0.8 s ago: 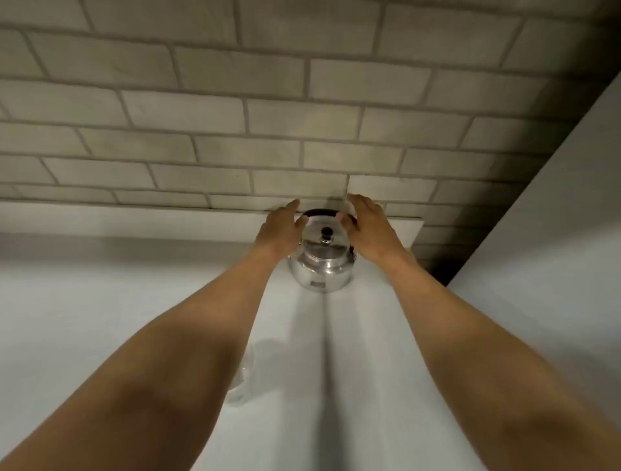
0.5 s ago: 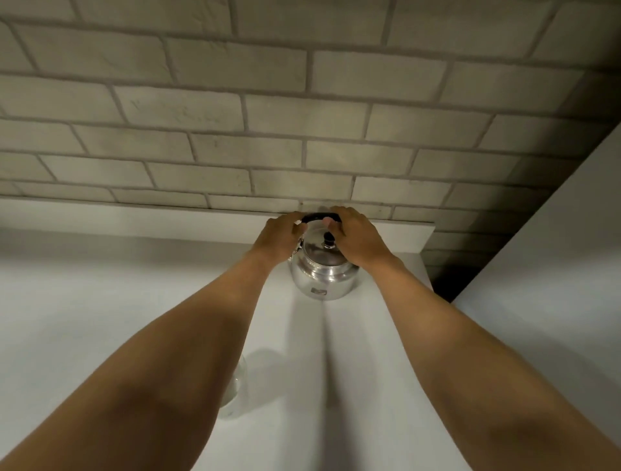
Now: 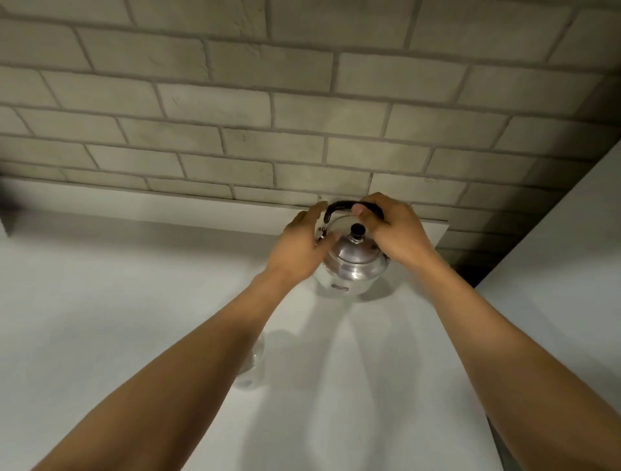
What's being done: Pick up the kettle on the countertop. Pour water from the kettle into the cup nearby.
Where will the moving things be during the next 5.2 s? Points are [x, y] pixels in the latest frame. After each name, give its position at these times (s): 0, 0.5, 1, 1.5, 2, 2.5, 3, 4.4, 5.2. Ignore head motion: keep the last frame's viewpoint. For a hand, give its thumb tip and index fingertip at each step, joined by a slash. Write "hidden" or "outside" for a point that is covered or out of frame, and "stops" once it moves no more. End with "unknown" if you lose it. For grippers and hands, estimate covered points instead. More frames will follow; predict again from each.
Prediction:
silver kettle with black handle: [350, 255] [355, 344] [337, 421] [337, 389] [330, 386] [332, 384] [344, 381] [346, 372] [343, 367]
left hand: [337, 231]/[327, 205] [348, 362]/[332, 298] [336, 427]/[318, 350] [331, 395]/[311, 329] [321, 385]/[301, 328] [324, 379]/[304, 324] [329, 380]/[312, 329] [330, 372]/[310, 316] [326, 368]/[307, 313]
right hand: [358, 204]/[356, 208] [366, 265]/[365, 270] [326, 330]/[330, 341] [285, 306]/[295, 299] [252, 308]/[258, 297] [234, 310]/[246, 301] [234, 309]/[247, 302] [229, 298]/[245, 289] [224, 297]/[240, 287]

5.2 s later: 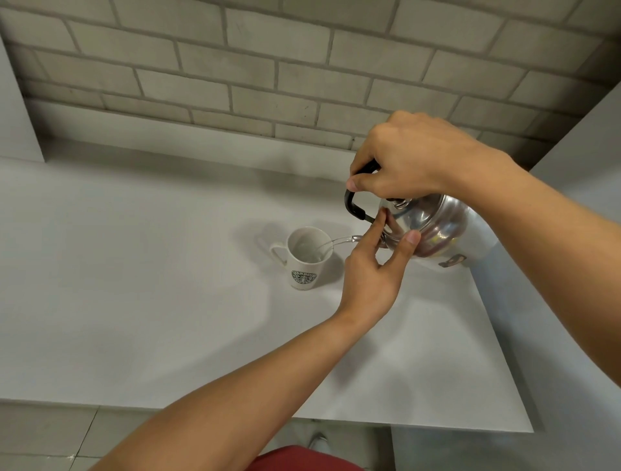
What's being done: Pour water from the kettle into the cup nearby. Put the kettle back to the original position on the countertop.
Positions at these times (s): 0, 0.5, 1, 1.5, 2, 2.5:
silver kettle with black handle: [434, 223] [431, 230] [411, 256] [427, 267] [400, 209] [372, 185]
left hand: [414, 231]/[384, 207] [410, 238]/[383, 213] [402, 265]/[382, 235] [397, 226]/[399, 212] [373, 170]/[373, 169] [351, 158]/[352, 158]
right hand: [345, 176]/[347, 175] [349, 178]/[351, 179] [407, 195]/[401, 191] [442, 210]/[437, 210] [445, 189]/[434, 187] [404, 166]/[397, 167]

